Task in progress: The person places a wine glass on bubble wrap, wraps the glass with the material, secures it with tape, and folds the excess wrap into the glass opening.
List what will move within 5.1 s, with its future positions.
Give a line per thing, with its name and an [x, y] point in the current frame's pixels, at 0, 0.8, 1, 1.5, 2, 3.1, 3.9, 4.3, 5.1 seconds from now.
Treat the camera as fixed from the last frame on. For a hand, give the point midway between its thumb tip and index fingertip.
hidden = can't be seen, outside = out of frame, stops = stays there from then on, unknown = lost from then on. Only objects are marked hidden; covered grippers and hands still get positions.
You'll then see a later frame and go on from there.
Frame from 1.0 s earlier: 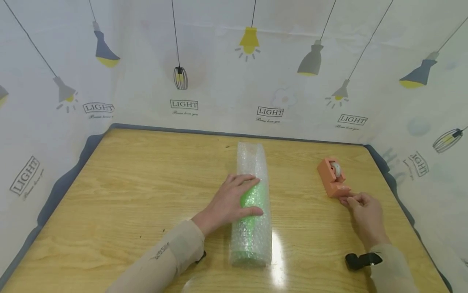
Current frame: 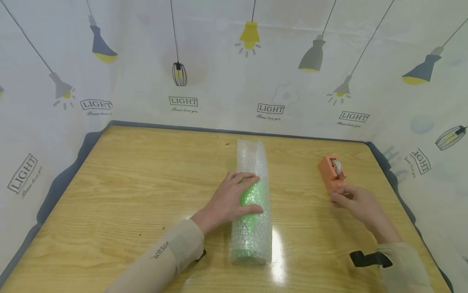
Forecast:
right hand: [326, 194] [301, 190] [295, 190] [280, 191] [266, 193] [259, 194] [255, 194] [257, 194] [262, 193]

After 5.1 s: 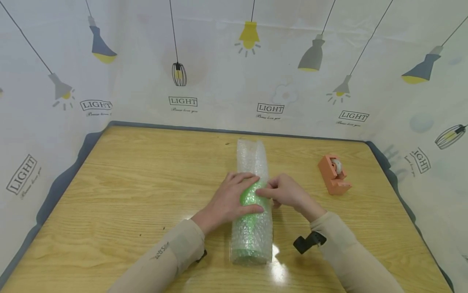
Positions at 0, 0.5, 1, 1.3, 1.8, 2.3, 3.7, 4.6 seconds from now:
green glass in bubble wrap: [252, 203] [251, 202] [250, 203] [251, 203] [250, 203] [250, 203] [249, 202] [249, 185]
left hand: [261, 190] [261, 190] [261, 190] [260, 190] [256, 185] [253, 182] [240, 186] [244, 173]
right hand: [262, 193] [267, 194] [267, 195] [266, 195] [265, 195] [266, 195] [260, 191] [258, 176]

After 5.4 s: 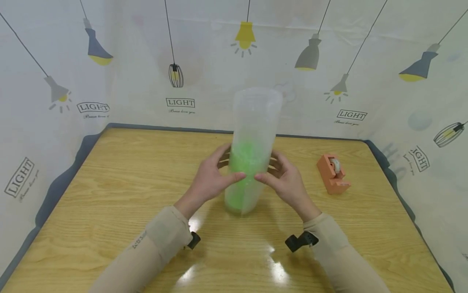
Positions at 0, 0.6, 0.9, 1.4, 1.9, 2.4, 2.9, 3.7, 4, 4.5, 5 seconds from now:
right hand: [259, 160] [258, 158] [256, 162] [256, 166] [256, 157] [254, 153] [253, 153] [250, 153] [250, 155] [254, 155] [250, 155]

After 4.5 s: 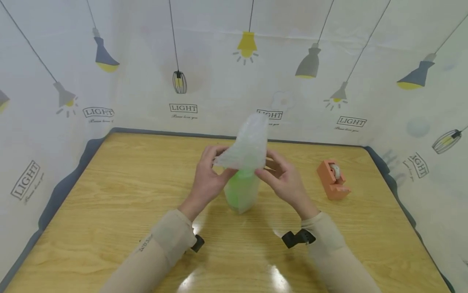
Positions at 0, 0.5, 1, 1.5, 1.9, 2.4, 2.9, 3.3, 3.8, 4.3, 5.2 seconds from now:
left hand: [237, 157] [239, 158] [240, 161] [240, 159] [240, 161] [240, 161] [235, 152] [239, 155] [239, 156] [239, 162] [238, 168]
right hand: [256, 159] [252, 159] [250, 159] [253, 158] [248, 164] [251, 163] [248, 165] [250, 168] [250, 162] [254, 154] [250, 159]

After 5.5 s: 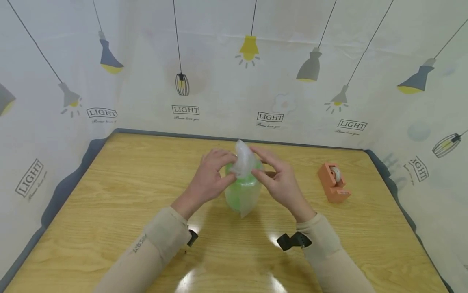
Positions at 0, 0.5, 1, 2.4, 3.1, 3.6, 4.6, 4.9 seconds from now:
left hand: [238, 169] [240, 168] [239, 161] [242, 169] [242, 171] [242, 179] stops
right hand: [250, 159] [244, 164] [245, 164] [257, 167] [250, 173] [249, 175] [248, 176] [248, 179]

